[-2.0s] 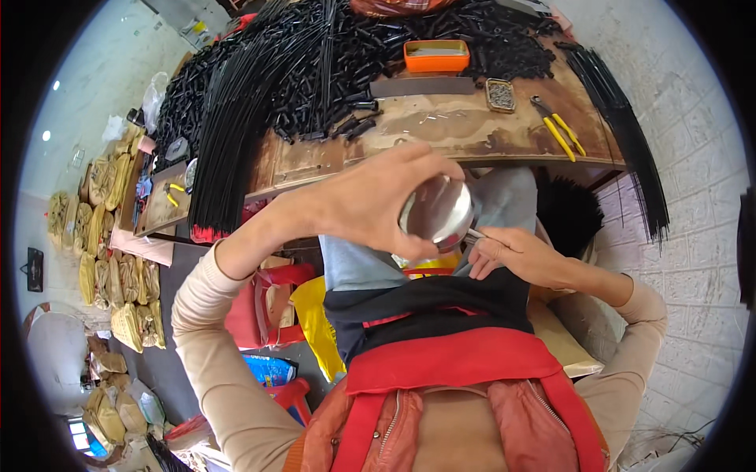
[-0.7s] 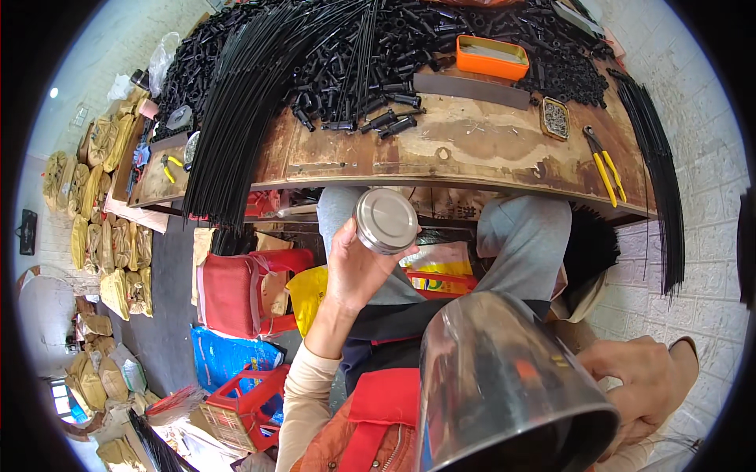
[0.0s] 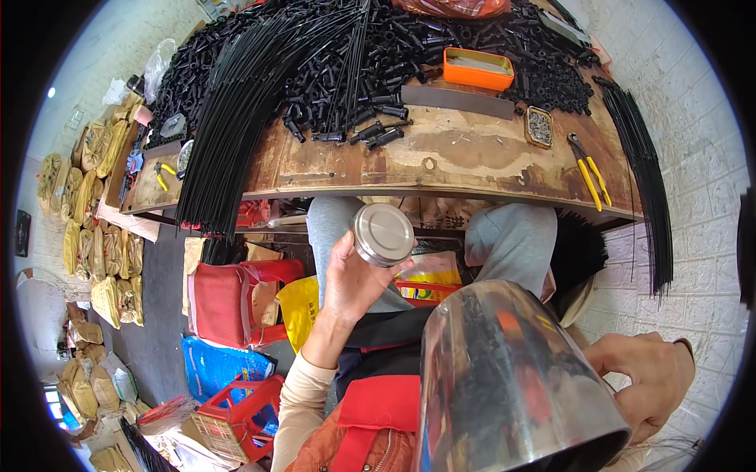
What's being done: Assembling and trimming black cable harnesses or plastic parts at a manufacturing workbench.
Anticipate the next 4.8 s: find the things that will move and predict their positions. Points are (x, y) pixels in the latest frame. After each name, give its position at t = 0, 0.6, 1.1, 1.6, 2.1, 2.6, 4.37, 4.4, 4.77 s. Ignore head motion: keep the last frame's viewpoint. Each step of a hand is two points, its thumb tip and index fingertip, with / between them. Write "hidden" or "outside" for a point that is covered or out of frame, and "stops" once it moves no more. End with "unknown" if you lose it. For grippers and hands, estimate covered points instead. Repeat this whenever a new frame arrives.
stainless steel mug: (515, 383) (517, 383) (520, 378) (521, 376) (526, 368) (530, 367) (503, 291) (507, 291) (525, 258)
round steel mug lid: (383, 234) (382, 234) (380, 235) (377, 234) (378, 232) (375, 233) (504, 269) (509, 270) (556, 234)
left hand: (343, 229)/(388, 213) (344, 232)/(383, 215) (343, 234)/(382, 216) (341, 232)/(380, 215) (341, 233)/(379, 215) (340, 233)/(377, 215) (475, 297)/(508, 210) (478, 298)/(511, 214) (509, 273)/(539, 193)
right hand: (585, 455)/(578, 414) (587, 447)/(591, 415) (595, 447)/(592, 410) (585, 442)/(585, 394) (585, 436)/(596, 395) (579, 422)/(595, 375) (530, 287)/(529, 303) (531, 287)/(529, 302) (546, 262)/(539, 282)

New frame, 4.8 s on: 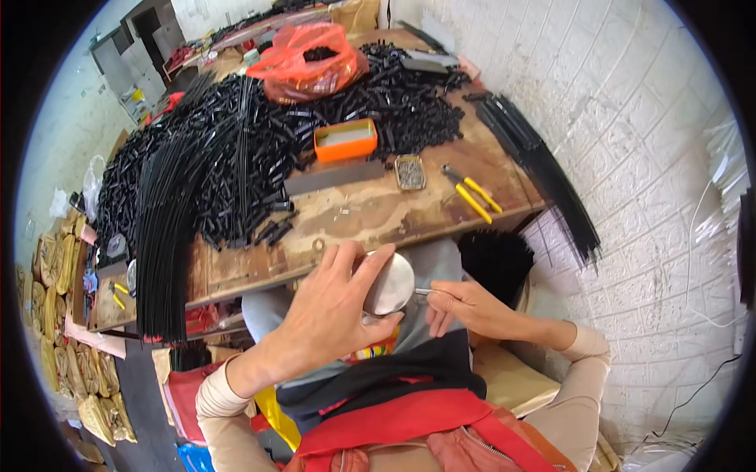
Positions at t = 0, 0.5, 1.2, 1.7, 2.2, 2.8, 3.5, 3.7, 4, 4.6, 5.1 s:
stainless steel mug: (395, 304) (452, 88) (462, 74) (476, 80) stops
round steel mug lid: (389, 283) (459, 65) (468, 61) (480, 67) stops
bundle of thin black rods: (243, 159) (243, 159) (243, 159) (243, 159) (250, 155) (215, 136) (198, 169) (267, 232) (282, 271) (290, 296) (299, 273)
pair of thin black rods: hidden hidden hidden hidden hidden hidden hidden hidden hidden (368, 222) (527, 117)
left hand: (390, 319)/(389, 250) (407, 298)/(420, 279) (413, 307)/(428, 292) (401, 307)/(406, 291) (250, 143)/(239, 143) (222, 123)/(220, 131) (200, 143)/(205, 121) (281, 242)/(280, 198) (291, 268)/(308, 255) (297, 288)/(307, 267) (301, 281)/(316, 259)
right hand: (433, 297)/(436, 315) (477, 109)/(471, 123) (485, 79)/(480, 90) (450, 103)/(446, 103) (399, 339)/(392, 329) (401, 330)/(398, 324) (347, 191)/(339, 186) (285, 73)/(266, 79) (279, 195)/(262, 216) (357, 221)/(353, 244) (523, 99)/(512, 111)

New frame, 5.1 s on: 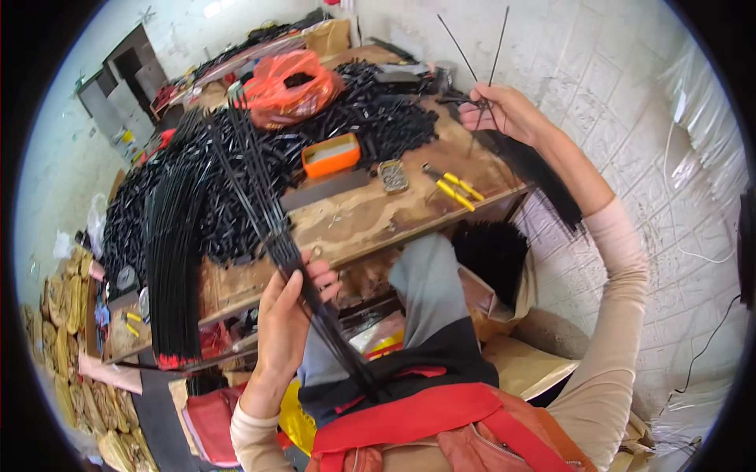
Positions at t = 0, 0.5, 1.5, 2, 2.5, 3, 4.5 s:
bundle of thin black rods: (293, 269) (304, 262) (324, 221) (332, 259) (317, 240) stops
pair of thin black rods: (484, 100) (486, 142) hidden hidden hidden hidden hidden
left hand: (295, 274)/(307, 255) (304, 268)/(318, 252) (305, 231)/(336, 226) (294, 205)/(327, 207) (299, 249)/(303, 238) (313, 263)/(317, 248) (320, 266)/(318, 243)
right hand: (478, 85)/(470, 98) (470, 133)/(477, 122) (283, 182)/(270, 187) (341, 308)/(335, 308) (318, 271)/(310, 265) (330, 213)/(336, 218) (306, 205)/(316, 202)

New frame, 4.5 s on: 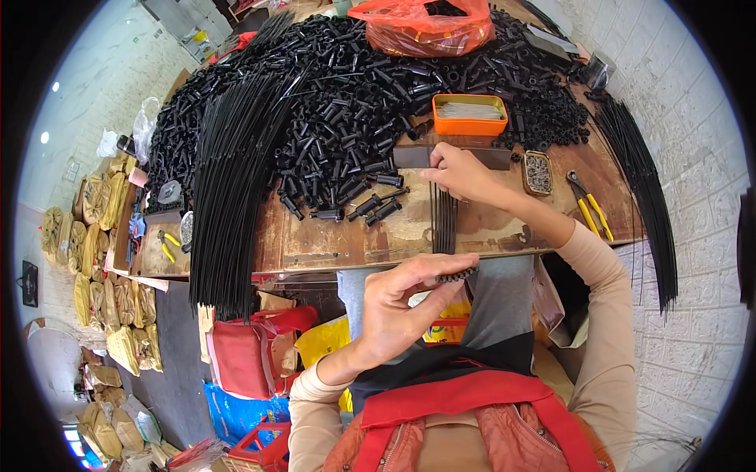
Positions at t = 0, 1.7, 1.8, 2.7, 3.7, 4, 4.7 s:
thin silver wire: (435, 172) (466, 225) (466, 224) (447, 205) (444, 295) stops
left hand: (454, 288)/(465, 263) (448, 232)/(453, 210) (448, 231)/(453, 210) (442, 276)/(450, 222) (428, 251)/(465, 223) stops
right hand: (428, 170)/(439, 167) (516, 257)/(472, 222) (515, 259)/(472, 221) (534, 135)/(522, 118) (480, 139)/(480, 139) (480, 159)/(479, 153) (481, 158)/(464, 140)

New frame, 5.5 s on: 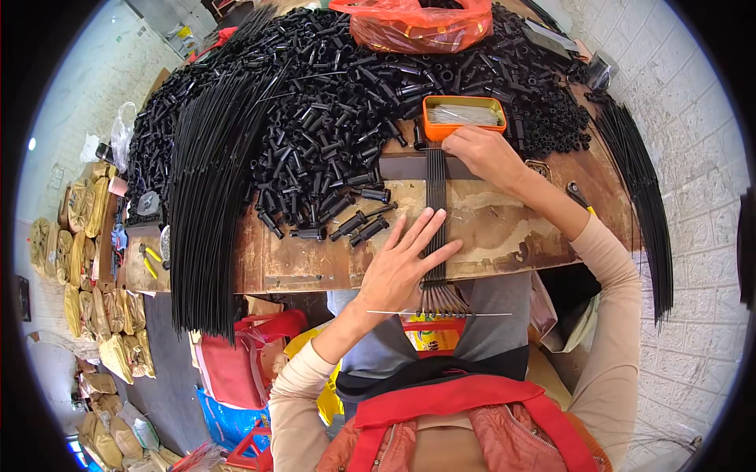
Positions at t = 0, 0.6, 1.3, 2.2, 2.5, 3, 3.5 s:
bundle of thin black rods: (436, 230) (436, 231) (433, 259) stops
thin silver wire: (438, 314) (441, 302) (408, 381) (398, 389) stops
thin silver wire: hidden hidden (453, 115) (446, 151) stops
right hand: (455, 151)/(450, 145) (472, 113)/(472, 112) (472, 126)/(466, 119) (482, 156)/(464, 147) (479, 156)/(461, 147) (480, 158)/(463, 147) (476, 154)/(464, 147)

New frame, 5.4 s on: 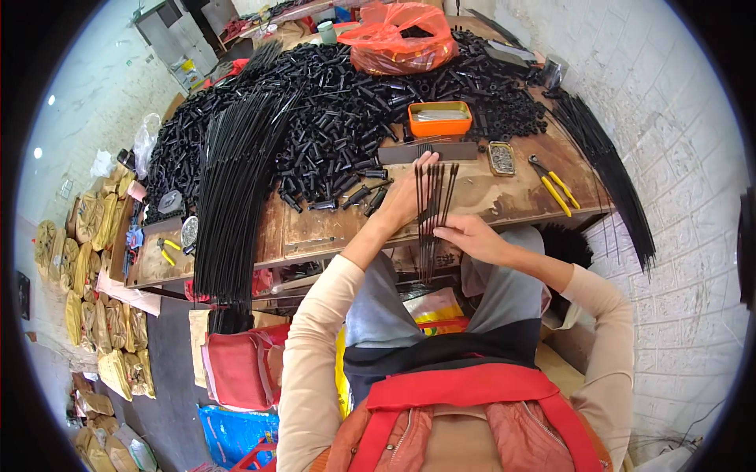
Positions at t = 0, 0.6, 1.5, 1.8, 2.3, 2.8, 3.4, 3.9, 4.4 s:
bundle of thin black rods: (431, 218) (427, 209) (566, 140) (475, 235) (450, 262) (436, 248) (439, 246) (437, 248) (430, 273)
thin silver wire: (435, 186) hidden hidden (457, 308) (442, 343) (436, 329) (438, 326) (438, 326) hidden
thin silver wire: hidden hidden hidden hidden (448, 238) (436, 235) hidden hidden (421, 247)
black plastic sleeve: hidden hidden hidden hidden hidden hidden (336, 180) (379, 207) (508, 309)
left hand: (428, 188)/(434, 172) (439, 174)/(438, 163) (449, 135)/(455, 110) (475, 252)/(468, 225) (443, 331)/(446, 315) (382, 203)/(366, 198) (338, 189)/(335, 176) (383, 208)/(378, 200) (509, 304)/(528, 289)
right hand: (437, 234)/(429, 229) (433, 229)/(429, 223) (462, 128)/(465, 113) (495, 147)/(474, 164) (445, 273)/(438, 278) (428, 250)/(430, 253) (430, 247)/(429, 250) (429, 251)/(426, 251) (437, 284)/(423, 285)

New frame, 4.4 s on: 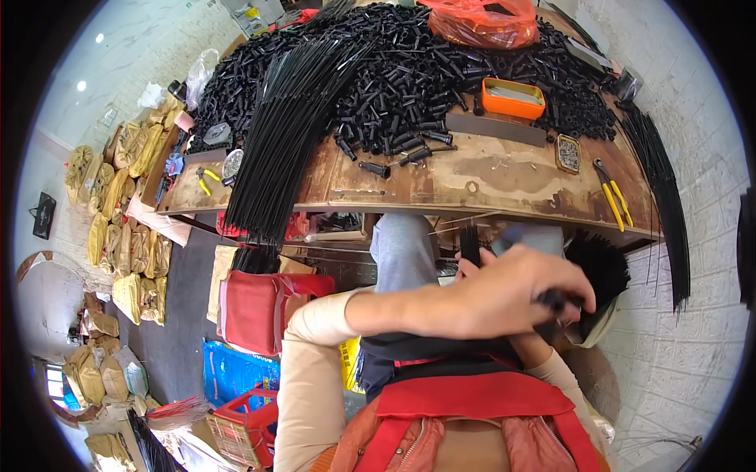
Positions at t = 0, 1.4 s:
bundle of thin black rods: (471, 250) (476, 325)
black plastic sleeve: (553, 301) (413, 247)
black plastic sleeve: (509, 240) (436, 225)
left hand: (554, 296)/(577, 284) (431, 232)/(438, 228)
right hand: (477, 262)/(461, 260) (458, 280)/(454, 279)

